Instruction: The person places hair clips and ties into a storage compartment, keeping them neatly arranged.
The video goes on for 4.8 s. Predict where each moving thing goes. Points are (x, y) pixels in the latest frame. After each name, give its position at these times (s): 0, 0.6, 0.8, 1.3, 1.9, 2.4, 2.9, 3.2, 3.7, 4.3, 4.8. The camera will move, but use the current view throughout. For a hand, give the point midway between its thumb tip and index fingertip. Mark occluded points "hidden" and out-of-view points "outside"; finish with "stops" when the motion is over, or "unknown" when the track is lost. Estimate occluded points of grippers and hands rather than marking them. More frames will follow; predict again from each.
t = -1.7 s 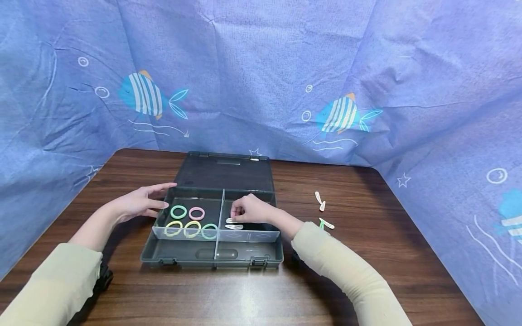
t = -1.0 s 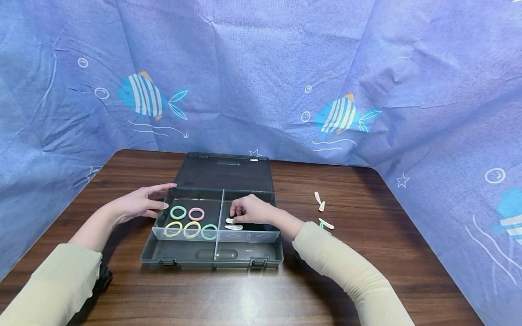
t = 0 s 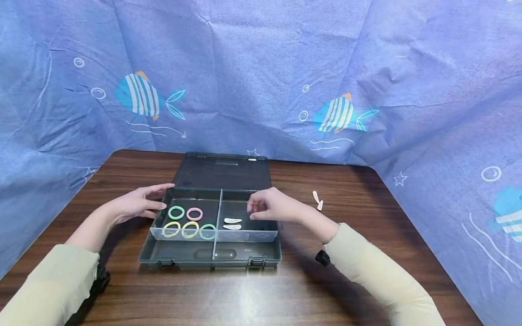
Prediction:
green hair clip: (319, 226) (319, 226) (319, 226) (319, 226) (320, 227) (319, 226) (319, 227) (318, 226) (311, 220) (293, 205) (274, 192)
right hand: (249, 216) (280, 216) (293, 217) (317, 220) (320, 228) (319, 229) (319, 230) (318, 229) (311, 223) (293, 207) (275, 194)

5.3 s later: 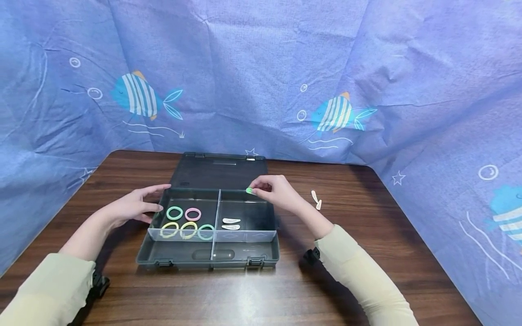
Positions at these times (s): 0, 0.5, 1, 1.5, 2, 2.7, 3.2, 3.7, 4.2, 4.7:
green hair clip: (250, 191) (232, 199) (229, 213) stops
right hand: (251, 192) (232, 200) (230, 212) (230, 213) (228, 215) (236, 212) (255, 205) (280, 207) (306, 215) (321, 219)

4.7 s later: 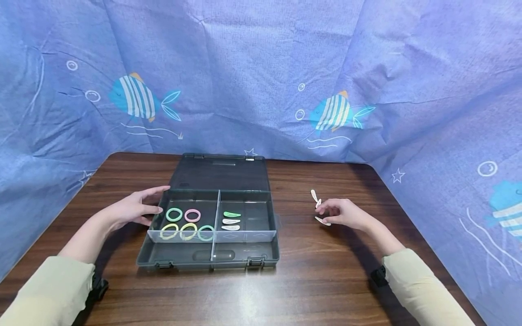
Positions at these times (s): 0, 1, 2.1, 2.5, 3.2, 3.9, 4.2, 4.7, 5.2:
white hair clip: (323, 221) (321, 221) (309, 215) (297, 210) (272, 201) (253, 205) (249, 214) (254, 224) (253, 225)
right hand: (321, 218) (321, 224) (309, 217) (299, 210) (272, 202) (252, 206) (248, 213) (252, 224) (252, 226)

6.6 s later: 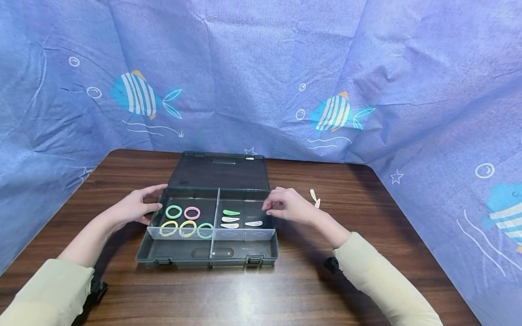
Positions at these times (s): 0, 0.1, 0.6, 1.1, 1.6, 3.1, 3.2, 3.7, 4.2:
white hair clip: (317, 204) (317, 204) (317, 204) (317, 204) (317, 204) (318, 205) (318, 205) (312, 201) (305, 194)
right hand: (266, 213) (269, 211) (289, 201) (306, 200) (317, 200) (318, 207) (318, 207) (314, 202) (306, 195)

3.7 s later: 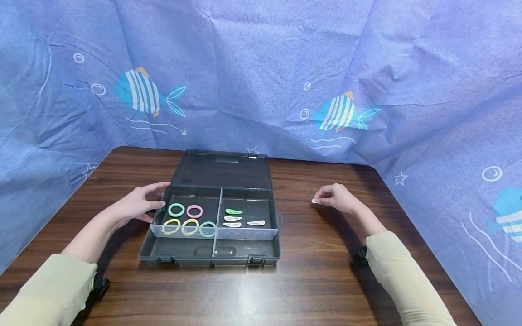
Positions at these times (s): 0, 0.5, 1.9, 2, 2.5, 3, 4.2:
white hair clip: (316, 201) (308, 194) (262, 199) (260, 200) (253, 208) (254, 216) (255, 217)
right hand: (317, 202) (309, 195) (261, 199) (258, 201) (252, 209) (251, 216) (256, 212)

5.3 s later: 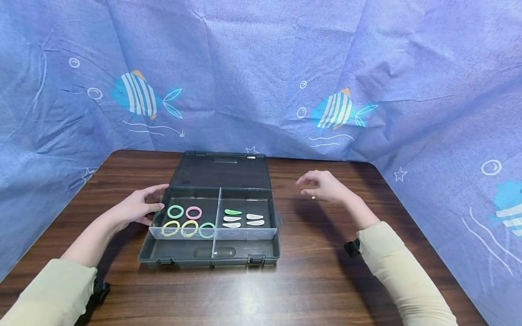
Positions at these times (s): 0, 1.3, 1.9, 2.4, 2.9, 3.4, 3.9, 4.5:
white hair clip: (314, 197) (314, 196) (315, 196) (312, 192) (304, 186) (294, 181) (278, 180) (259, 188)
right hand: (300, 190) (317, 197) (317, 197) (314, 193) (306, 187) (295, 181) (279, 180) (260, 188)

